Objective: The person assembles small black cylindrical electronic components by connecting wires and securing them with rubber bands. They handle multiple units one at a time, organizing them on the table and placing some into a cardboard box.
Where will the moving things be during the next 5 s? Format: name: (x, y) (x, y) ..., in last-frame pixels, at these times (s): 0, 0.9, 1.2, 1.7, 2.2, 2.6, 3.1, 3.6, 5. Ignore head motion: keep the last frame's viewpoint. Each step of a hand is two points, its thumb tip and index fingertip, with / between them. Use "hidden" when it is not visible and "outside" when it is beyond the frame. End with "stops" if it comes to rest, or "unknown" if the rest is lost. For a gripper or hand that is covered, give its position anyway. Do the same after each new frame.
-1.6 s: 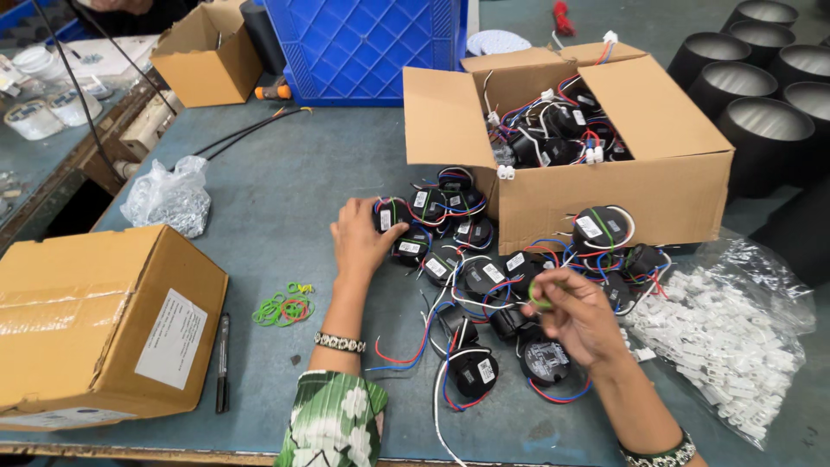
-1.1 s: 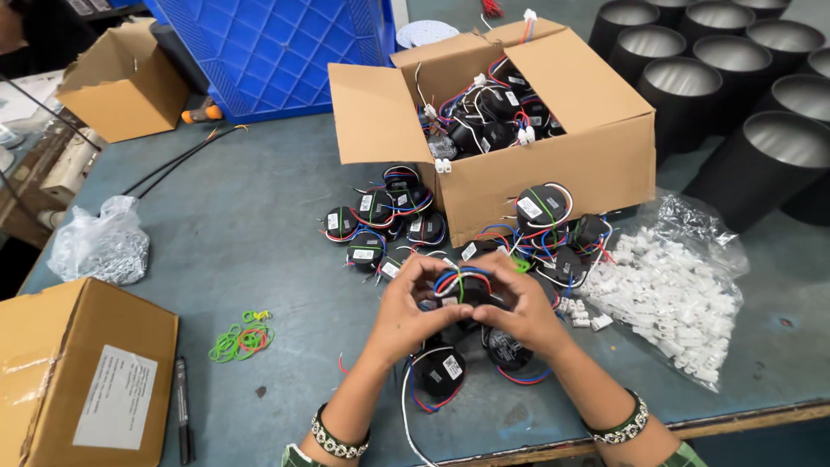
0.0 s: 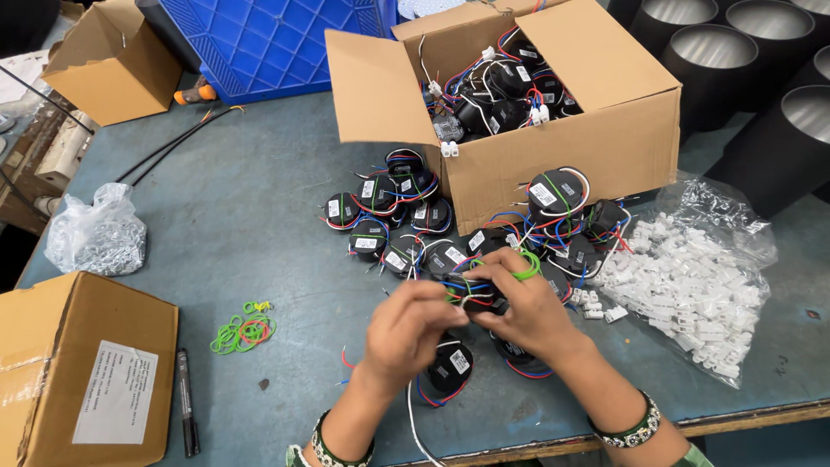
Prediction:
black round wired module: (469, 292) (460, 303) (466, 299) (458, 288) (451, 280) (460, 286) (490, 247) stops
black round wired module: (402, 256) (402, 256) (402, 256) (402, 256) (402, 256) (402, 256) (402, 256) (398, 265) (463, 282)
bunch of green rubber bands: (525, 266) (522, 275) (547, 262) (546, 265) (545, 268) (546, 275) (509, 277) (518, 276) (562, 256)
green rubber band: hidden hidden hidden (460, 282) (446, 299) (469, 303) (352, 262) (401, 258) (450, 268)
left hand: (456, 311)/(451, 307) (454, 307)/(455, 298) (454, 290)/(452, 263) (474, 308)/(454, 272) (462, 290)/(448, 273) (469, 299)/(450, 278) (370, 253)/(371, 255) (401, 272)/(399, 240) (468, 301)/(463, 264)
right hand: (472, 311)/(470, 272) (468, 307)/(468, 288) (489, 281)/(485, 277) (533, 249)/(522, 244) (470, 312)/(479, 275) (489, 296)/(490, 285) (507, 280)/(507, 270) (527, 260)/(521, 253) (498, 291)/(503, 256)

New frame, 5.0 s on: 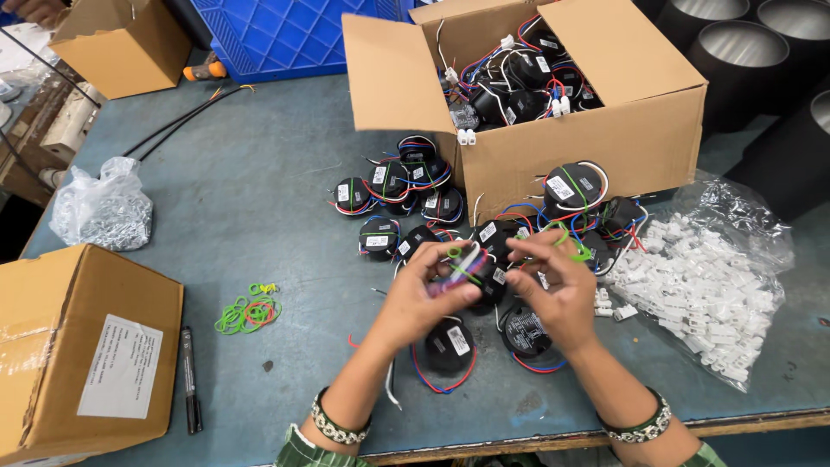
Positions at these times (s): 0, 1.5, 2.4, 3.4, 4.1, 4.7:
black round wired module: (467, 269) (447, 290) stops
black round wired module: (379, 237) (379, 237) (379, 237) (421, 243) (504, 258) (500, 260)
bunch of green rubber bands: (571, 246) (532, 257) (534, 247) (543, 253) hidden hidden
green rubber band: (455, 254) (403, 236) (326, 213) hidden hidden hidden
left hand: (472, 288)/(468, 251) (421, 245)/(421, 233) (310, 195)/(314, 190) (425, 269)/(406, 216) (472, 292)/(463, 274) (486, 306)/(462, 281)
right hand: (503, 279)/(510, 244) (483, 293)/(475, 265) (498, 273)/(487, 257) (499, 277)/(489, 260) (520, 260)/(508, 251) (503, 274)/(500, 264)

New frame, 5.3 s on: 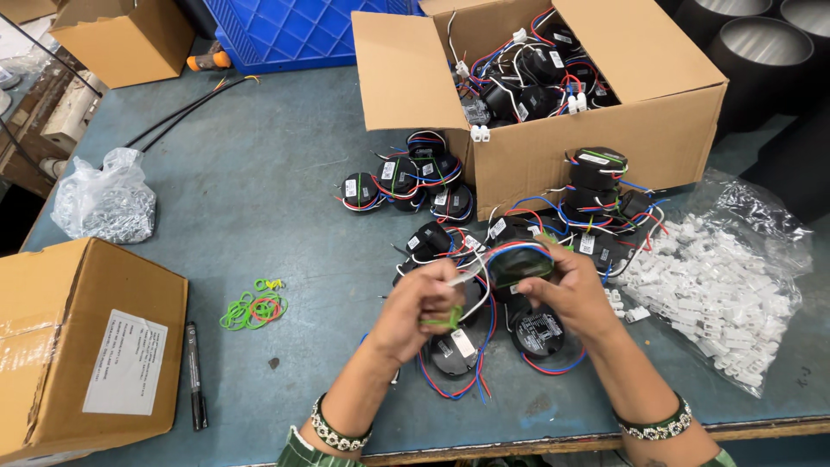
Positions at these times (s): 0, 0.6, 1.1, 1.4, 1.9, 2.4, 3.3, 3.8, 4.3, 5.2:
black round wired module: (519, 263) (501, 270) (520, 291) stops
bunch of green rubber bands: (547, 241) (558, 242) (568, 243) (565, 240) (543, 252) (538, 254) (516, 271) (508, 275) (504, 279) (504, 301)
green rubber band: (447, 318) (413, 300) (409, 284) (432, 263) (478, 297) (477, 290) (485, 293) (485, 291) (489, 291) hidden
left hand: (445, 285)/(432, 293) (410, 262)/(403, 275) (398, 245)/(408, 244) (434, 278)/(429, 252) (477, 296)/(474, 278) (468, 291)/(468, 267) (485, 292)/(482, 270) (477, 289)/(474, 276) (486, 299)/(485, 275) (479, 303)/(488, 285)
right hand: (520, 284)/(517, 258) (504, 281)/(509, 260) (512, 267)/(510, 240) (511, 274)/(511, 241) (494, 308)/(489, 258) (513, 278)/(503, 265) (503, 288)/(498, 264) (482, 318)/(510, 230) (493, 311)/(503, 243) (502, 347)/(489, 256)

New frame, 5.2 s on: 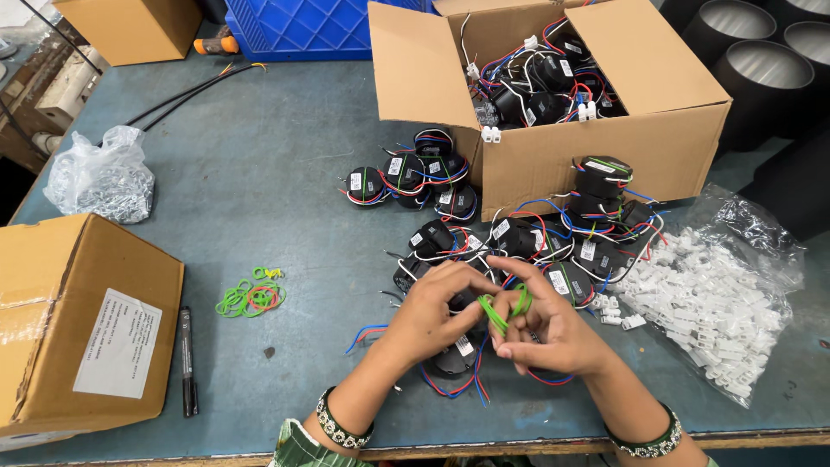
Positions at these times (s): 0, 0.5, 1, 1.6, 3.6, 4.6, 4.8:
bunch of green rubber bands: (506, 306) (512, 336) (520, 316) (491, 297) (246, 288) stops
left hand: (480, 308)/(490, 289) (501, 380)/(518, 278) (499, 340)/(503, 307) (475, 313)/(472, 295) (345, 362)/(337, 284) (416, 192)/(395, 152) (404, 192)/(382, 147)
right hand: (502, 352)/(492, 261) (536, 391)/(481, 292) (534, 371)/(486, 282) (513, 333)/(504, 246) (521, 252)/(517, 237) (517, 266)/(509, 250) (522, 268)/(515, 251)

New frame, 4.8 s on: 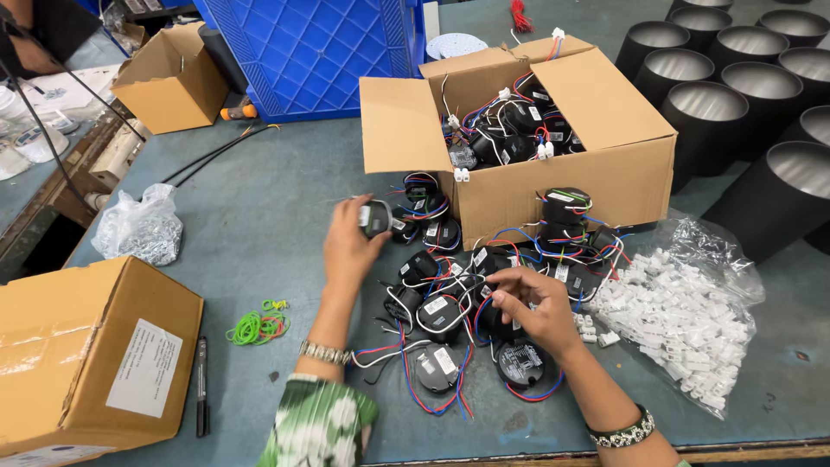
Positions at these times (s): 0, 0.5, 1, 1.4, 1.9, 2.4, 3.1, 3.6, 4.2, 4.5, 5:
black round wired module: (375, 218) (481, 290) (482, 277) (486, 285) (500, 285) (478, 360) (330, 307) (489, 342) (482, 343) stops
black round wired module: (355, 221) (355, 221) (355, 221) (355, 221) (355, 221) (355, 221) (355, 221) (355, 221) (362, 216) (366, 223) (436, 247)
green rubber band: hidden (486, 289) (485, 283) (485, 295) (483, 296) hidden hidden (398, 236) (327, 237) (326, 239) (405, 233)
left hand: (389, 233)/(367, 194) (476, 320)/(460, 277) (459, 294)/(455, 286) (464, 305)/(454, 296) (465, 316)/(454, 308) (408, 259)/(415, 267) (472, 296)/(466, 284) (390, 242)/(404, 223) (343, 233)/(323, 230) (340, 236)/(319, 230) (415, 247)/(415, 228)
right hand: (498, 298)/(491, 282) (479, 301)/(480, 260) (481, 297)/(493, 257) (488, 299)/(495, 266) (513, 288)/(513, 265) (486, 358)/(461, 333) (344, 299)/(327, 285) (478, 340)/(472, 309) (374, 223)/(344, 201) (371, 239)/(348, 208) (436, 279)/(416, 229)

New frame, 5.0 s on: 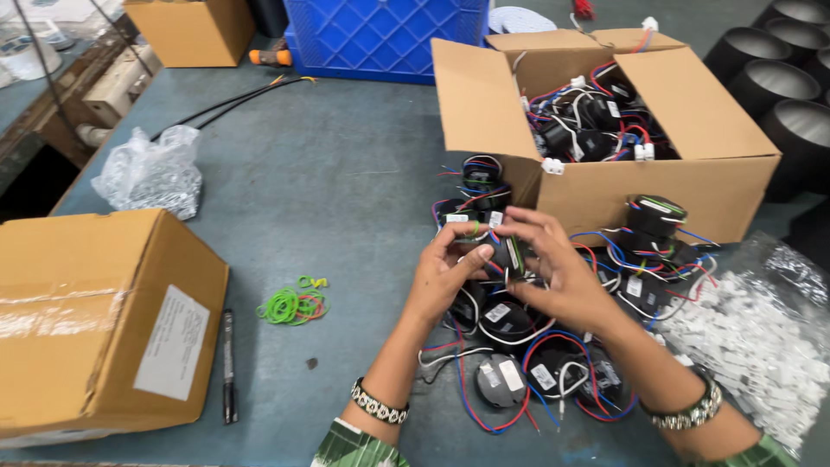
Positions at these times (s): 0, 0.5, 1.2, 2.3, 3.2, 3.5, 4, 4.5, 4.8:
black round wired module: (506, 254) (524, 304) (549, 287) (562, 280) hidden hidden hidden hidden hidden
black round wired module: (456, 215) (456, 215) (456, 215) (456, 215) (462, 182) (543, 256) (526, 279) (543, 270) (539, 267)
green rubber band: (475, 233) (501, 268) (497, 273) (419, 239) (437, 254) hidden hidden hidden hidden
left hand: (486, 250)/(485, 229) (514, 285)/(505, 278) (515, 284)/(503, 280) (438, 241)/(420, 234) (426, 236)/(439, 237) (496, 267)/(498, 260) (499, 286)/(495, 280) (531, 308)/(530, 316) (519, 287)/(522, 294)
right hand: (509, 291)/(498, 233) (516, 328)/(511, 264) (551, 301)/(525, 253) (571, 264)/(574, 240) (450, 212)/(452, 167) (576, 227)/(530, 217) (521, 314)/(527, 257) (534, 296)/(573, 258) (543, 282)/(578, 236)

